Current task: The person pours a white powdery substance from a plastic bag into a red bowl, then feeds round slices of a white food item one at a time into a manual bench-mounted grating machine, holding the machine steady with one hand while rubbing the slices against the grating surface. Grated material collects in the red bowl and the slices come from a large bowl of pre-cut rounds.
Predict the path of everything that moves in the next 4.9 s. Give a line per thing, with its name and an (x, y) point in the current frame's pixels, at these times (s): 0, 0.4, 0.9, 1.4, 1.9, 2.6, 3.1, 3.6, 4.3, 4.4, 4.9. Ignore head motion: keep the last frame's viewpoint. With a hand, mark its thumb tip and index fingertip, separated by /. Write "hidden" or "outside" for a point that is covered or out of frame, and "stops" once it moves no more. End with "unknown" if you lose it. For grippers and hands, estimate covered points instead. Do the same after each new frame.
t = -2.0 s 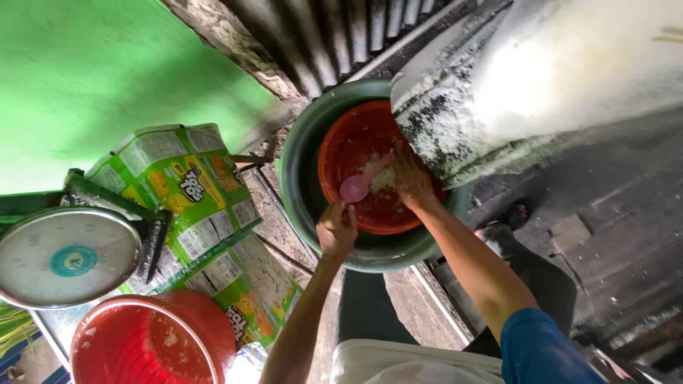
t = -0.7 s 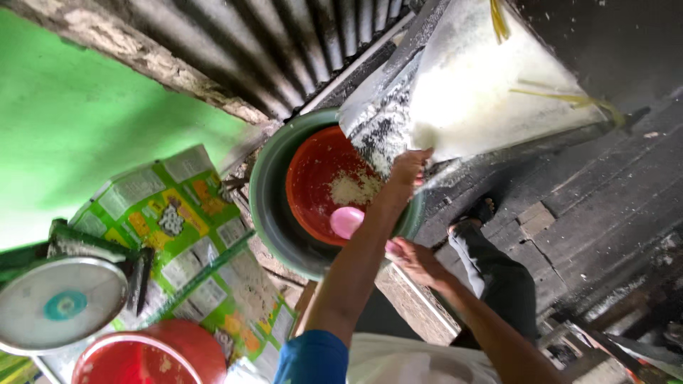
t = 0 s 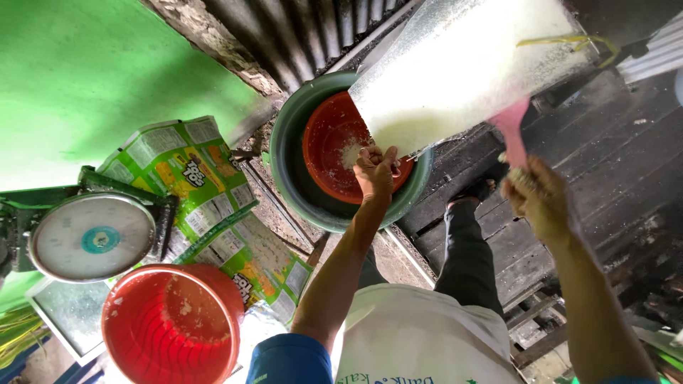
pink plastic scoop: (512, 128) (532, 120) (415, 176) (520, 86) (413, 158) (401, 157) (403, 126) hidden hidden hidden (419, 108)
left hand: (395, 145)/(386, 149) (399, 150)/(361, 127) (402, 143)/(376, 117) (398, 153)/(376, 127) (403, 147)/(384, 123) (395, 153)/(377, 130) (398, 149)/(378, 120) (390, 159)/(375, 137) (387, 157)/(371, 135) (387, 156)/(371, 134) (391, 153)/(374, 129)
right hand: (517, 175)/(508, 171) (524, 158)/(513, 144) (417, 195)/(421, 176) (505, 129)/(516, 97) (423, 182)/(423, 155) (418, 179)/(415, 154) (415, 155)/(408, 138) (444, 66)/(440, 88) (389, 130)/(387, 134) (404, 127)/(402, 128) (452, 64)/(452, 54)

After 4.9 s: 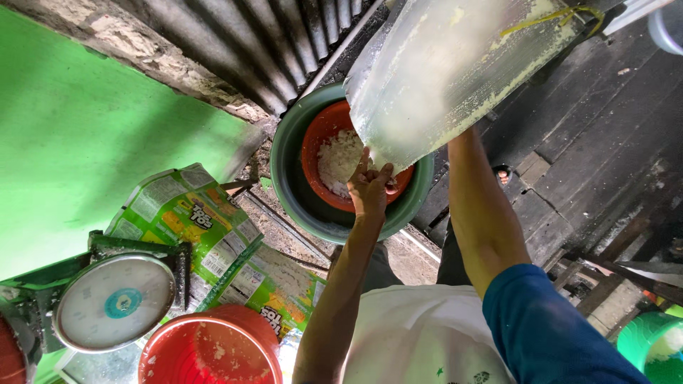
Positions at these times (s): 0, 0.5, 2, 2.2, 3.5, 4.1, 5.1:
pink plastic scoop: (411, 112) hidden hidden hidden hidden hidden (403, 163)
translucent plastic bag with yellow tie: (454, 69) (453, 72) (455, 64) (453, 63) (459, 59) (458, 59) (480, 3)
left hand: (392, 162)/(369, 140) (387, 166)/(365, 148) (393, 159)/(372, 139) (390, 158)/(370, 138) (395, 156)/(375, 137) (395, 153)/(375, 134) (337, 133)/(320, 128)
right hand: (435, 62)/(432, 52) (404, 153)/(401, 143) (385, 83)/(396, 67) (355, 168)/(363, 152) (381, 101)/(388, 82) (372, 125)/(383, 108) (398, 164)/(397, 143)

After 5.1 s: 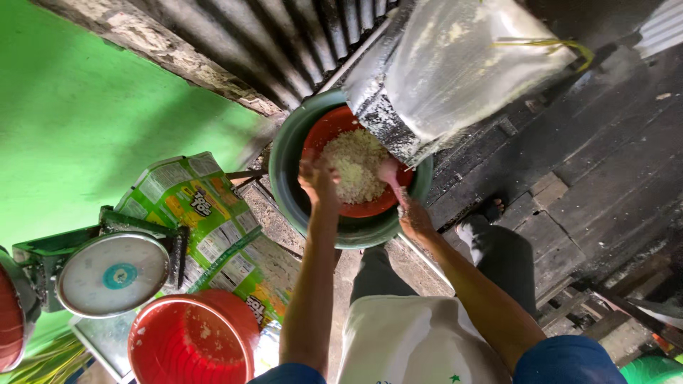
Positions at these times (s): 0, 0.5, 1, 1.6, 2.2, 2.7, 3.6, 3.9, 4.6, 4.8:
pink plastic scoop: (393, 179) hidden hidden (420, 167) stops
left hand: (324, 145)/(310, 137) (527, 10)/(461, 4) outside/(464, 8) outside outside outside outside outside stops
right hand: (381, 182)/(386, 160) (562, 175)/(540, 170) outside outside outside outside outside outside outside outside

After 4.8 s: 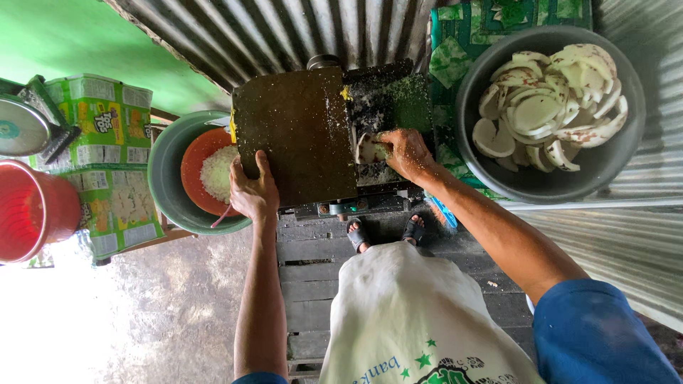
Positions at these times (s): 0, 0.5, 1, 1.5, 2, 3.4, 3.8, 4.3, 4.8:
white coconut piece: (371, 149) (381, 136) (367, 134) (364, 131) (363, 131) (363, 128) (363, 125) (362, 128) (363, 132)
right hand: (380, 149)/(377, 144) (390, 136)/(382, 130) (385, 137)/(377, 129) (378, 135)/(371, 128) (376, 129)/(370, 125) (381, 119)/(375, 111) (377, 114)/(375, 106) (370, 114)/(371, 112) (389, 128)/(385, 128)

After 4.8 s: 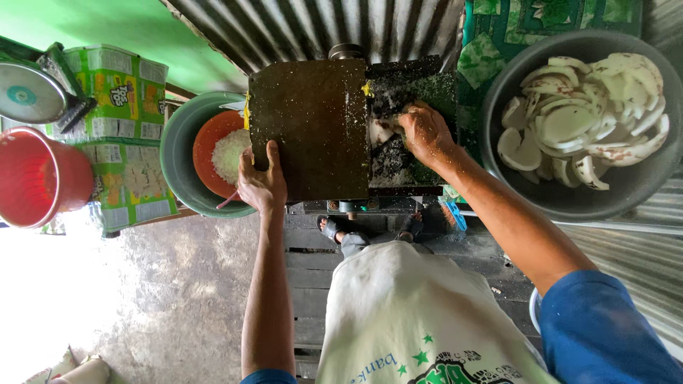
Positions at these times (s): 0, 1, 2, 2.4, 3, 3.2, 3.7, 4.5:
large round speckled coconut piece: hidden hidden hidden hidden hidden (548, 163) (529, 144) (414, 138)
right hand: (409, 128)/(405, 128) (401, 127)/(395, 125) (391, 120)/(388, 122) (379, 121)/(385, 117) (481, 115)/(480, 112) (524, 169)/(517, 152) (564, 130)/(553, 123) (414, 111)/(407, 106)

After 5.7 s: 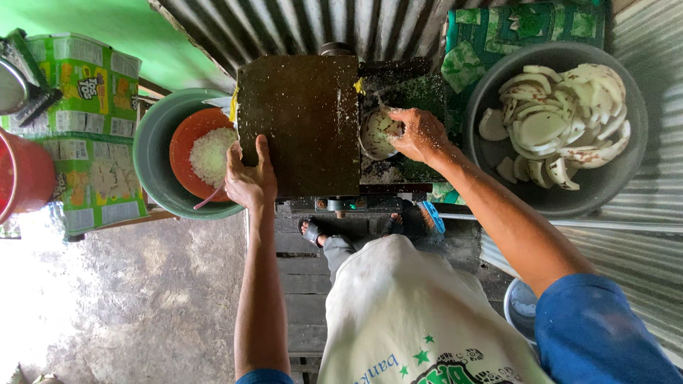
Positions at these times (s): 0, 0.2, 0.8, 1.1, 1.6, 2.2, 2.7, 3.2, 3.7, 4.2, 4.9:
right hand: (388, 137)/(391, 113) (388, 137)/(390, 113) (386, 139)/(388, 117) (385, 140)/(389, 116) (382, 139)/(385, 113) (384, 137)/(385, 106) (383, 140)/(383, 111) (382, 141)/(381, 114) (384, 142)/(386, 125) stops

